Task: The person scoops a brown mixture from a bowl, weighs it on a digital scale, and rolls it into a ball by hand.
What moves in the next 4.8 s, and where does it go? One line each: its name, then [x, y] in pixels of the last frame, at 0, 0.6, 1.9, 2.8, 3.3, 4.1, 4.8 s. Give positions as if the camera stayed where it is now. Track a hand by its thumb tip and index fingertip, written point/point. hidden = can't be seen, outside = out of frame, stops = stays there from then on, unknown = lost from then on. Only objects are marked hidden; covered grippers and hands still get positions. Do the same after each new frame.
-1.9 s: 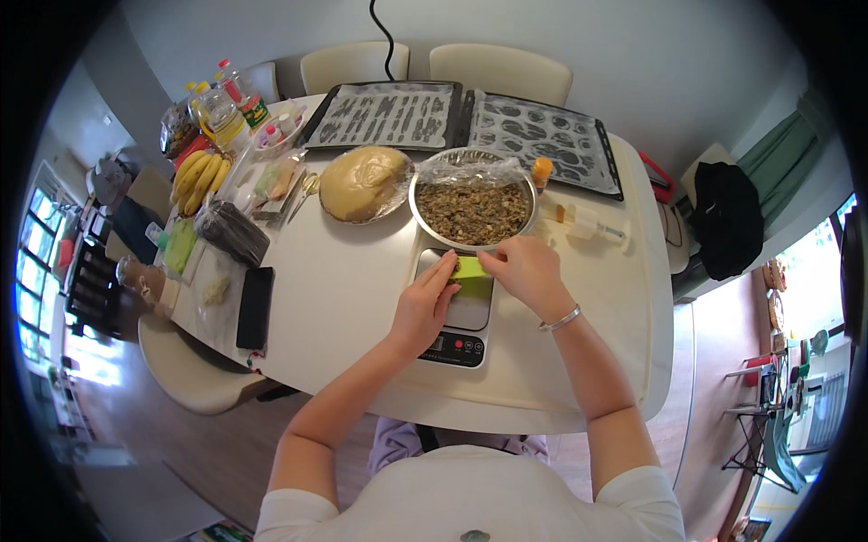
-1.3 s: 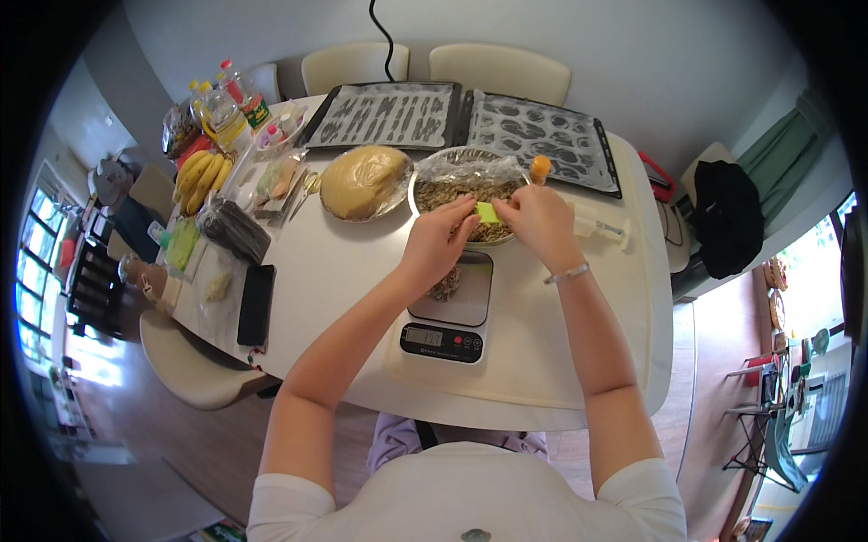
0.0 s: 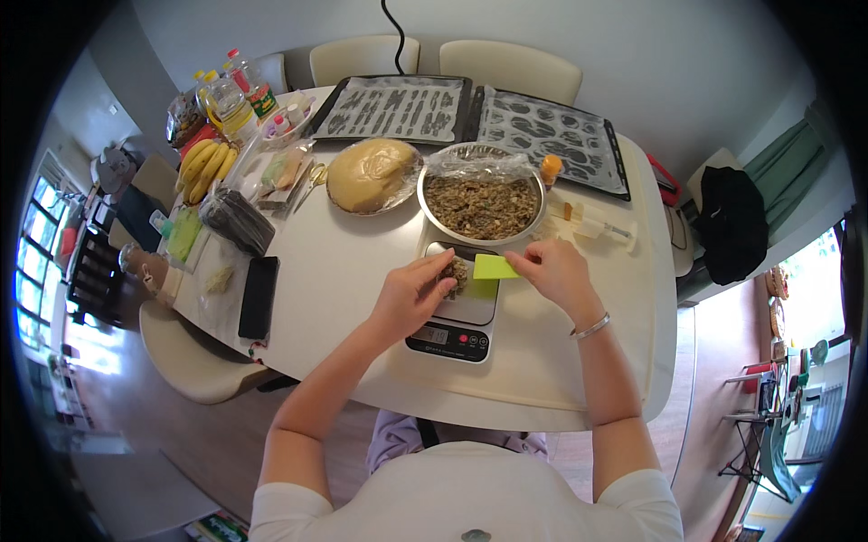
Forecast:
green plastic spatula: [498, 267] [473, 265] [503, 198] [518, 210] [514, 218] [531, 221] [523, 224]
left hand: [449, 282]/[453, 253] [449, 292]/[442, 256] [453, 211]/[469, 191] [455, 217]/[457, 211] [427, 276]/[433, 268] [443, 217]/[445, 210] [434, 294]/[431, 284]
right hand: [510, 258]/[529, 273] [486, 251]/[509, 255] [514, 188]/[534, 191] [531, 202]/[554, 211] [526, 209]/[552, 218] [544, 214]/[565, 225] [536, 215]/[557, 227]

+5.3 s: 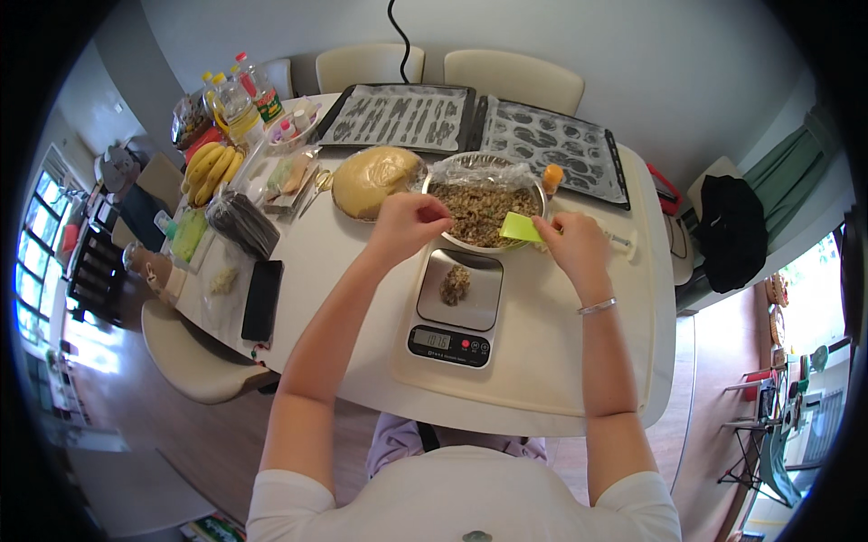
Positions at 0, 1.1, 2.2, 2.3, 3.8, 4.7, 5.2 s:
green plastic spatula: [523, 228] [471, 301] [516, 287] [516, 284] [507, 213] [517, 212] [520, 213]
ball of brown nut filling: [456, 285] [448, 297] [460, 299] [460, 290] [443, 208] [462, 186] [466, 194]
left hand: [445, 224]/[446, 218] [469, 328]/[478, 284] [460, 307]/[480, 286] [458, 297]/[474, 275] [438, 181]/[450, 183] [447, 155]/[462, 164] [457, 152]/[464, 166]
right hand: [535, 221]/[554, 235] [482, 298]/[502, 304] [531, 283]/[548, 295] [533, 282]/[550, 294] [522, 217]/[530, 224] stops

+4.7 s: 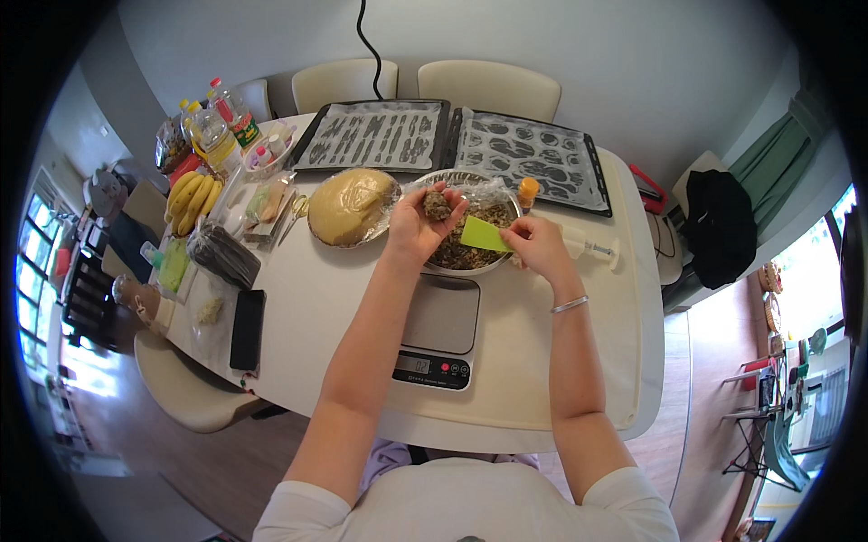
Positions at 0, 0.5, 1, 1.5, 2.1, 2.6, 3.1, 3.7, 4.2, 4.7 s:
ball of brown nut filling: [437, 206] [441, 214] [450, 204] [437, 219] [454, 207] [440, 222] [468, 227] [507, 221] [458, 234] [456, 228]
left hand: [419, 175]/[435, 184] [429, 171]/[437, 186] [434, 171]/[456, 179] [409, 180]/[439, 196] [436, 180]/[464, 180] [413, 177]/[447, 205] [398, 195]/[476, 198] [414, 196]/[464, 196] [436, 192]/[464, 204] [426, 188]/[467, 188]
right hand: [503, 231]/[511, 242] [504, 235]/[512, 245] [505, 232]/[519, 243] [507, 234]/[520, 246] [507, 236]/[520, 247] [511, 236]/[523, 244] [458, 223]/[461, 200] [511, 189]/[508, 207] [542, 194]/[491, 193] [511, 190]/[490, 179]

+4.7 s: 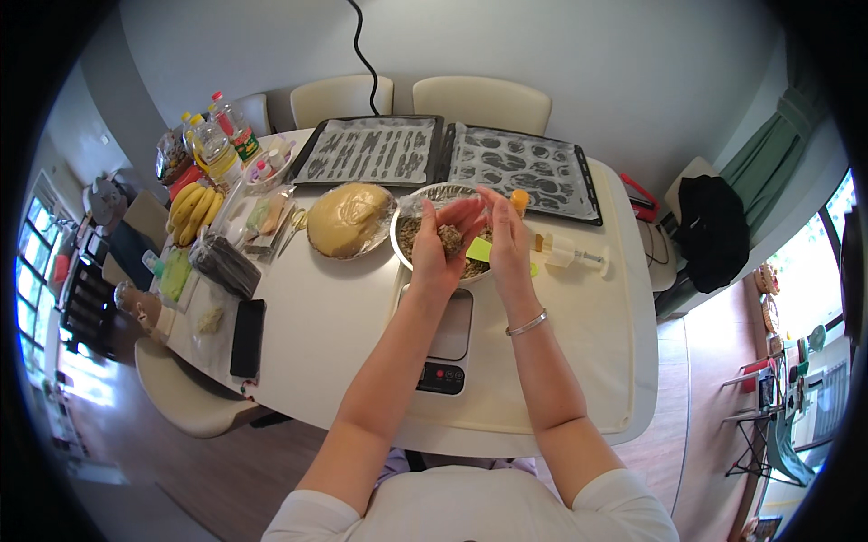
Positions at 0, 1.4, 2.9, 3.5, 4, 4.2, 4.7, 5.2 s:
ball of brown nut filling: [449, 238] [459, 229] [456, 222] [438, 234] [443, 230] [436, 239] [442, 235] [445, 241]
left hand: [420, 200]/[460, 200] [420, 194]/[469, 196] [429, 197]/[463, 200] [412, 194]/[428, 217] [415, 202]/[460, 193] [414, 205]/[450, 202] [400, 194]/[446, 202] [412, 197]/[452, 210]
right hand: [500, 201]/[481, 191] [462, 248]/[461, 211] [462, 244]/[460, 208] [480, 230]/[476, 205] [446, 251]/[449, 212] [454, 241]/[455, 210] [457, 251]/[449, 223] [448, 253]/[437, 226]

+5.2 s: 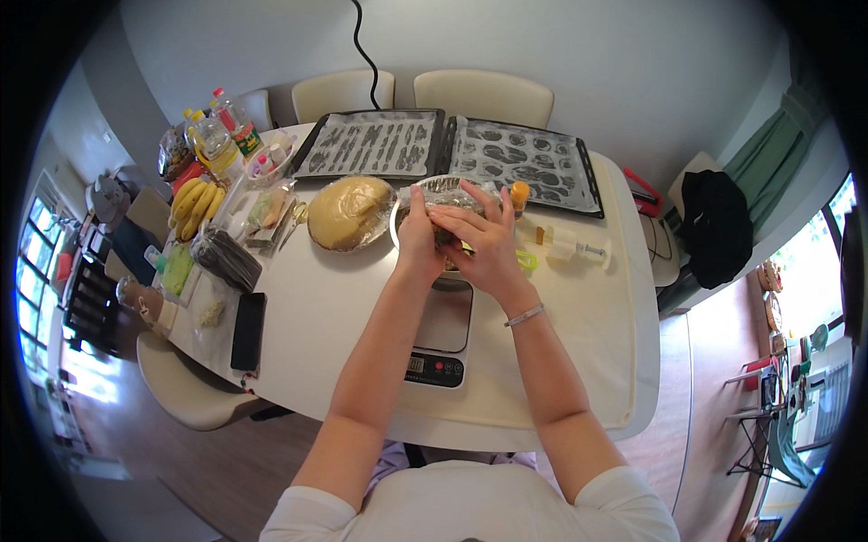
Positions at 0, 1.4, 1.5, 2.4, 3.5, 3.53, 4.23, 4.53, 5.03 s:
ball of brown nut filling: [445, 233] [431, 226] [432, 225] [448, 220] [458, 216] [457, 216] [455, 210] [446, 221] [454, 243]
left hand: [412, 190]/[452, 203] [417, 192]/[424, 208] [417, 189]/[426, 208] [421, 197]/[447, 203] [428, 193]/[464, 191] [427, 193]/[462, 191] [430, 176]/[457, 194] [426, 187]/[446, 197] [433, 198]/[452, 227]
right hand: [448, 245]/[436, 219] [458, 226]/[468, 209] [458, 228]/[473, 206] [457, 216]/[454, 204] [475, 205]/[471, 198] [475, 205]/[471, 199] [534, 189]/[518, 190] [588, 185]/[569, 184] [526, 220]/[523, 213]

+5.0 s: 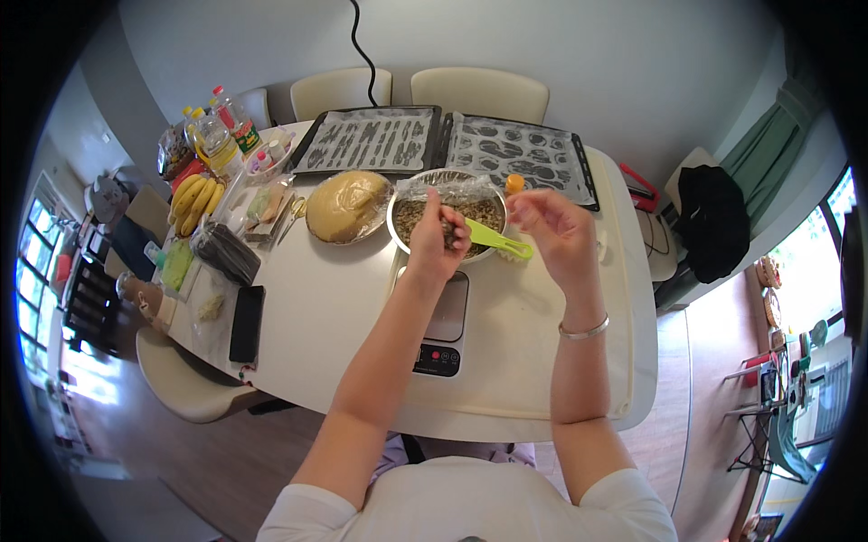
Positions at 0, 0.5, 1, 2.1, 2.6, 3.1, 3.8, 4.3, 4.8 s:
green plastic spatula: [490, 237] [490, 237] [490, 237] [429, 192] [430, 192] [422, 196] [422, 206] [415, 209] [432, 205]
ball of brown nut filling: [449, 233] [500, 286] [491, 300] stops
left hand: [428, 190]/[447, 218] [473, 236]/[489, 244] [410, 211]/[424, 208] [447, 234]/[424, 190] [457, 253]/[430, 189] [457, 254]/[435, 192] [454, 252]/[434, 196] [457, 249]/[430, 189] [465, 239]/[450, 191]
right hand: [519, 207]/[515, 201] [499, 304]/[506, 276] [507, 280]/[518, 265] [449, 192]/[472, 187] [452, 189]/[470, 199] [444, 199]/[457, 205] [440, 203]/[453, 211] [430, 199]/[444, 208] [454, 195]/[465, 207]

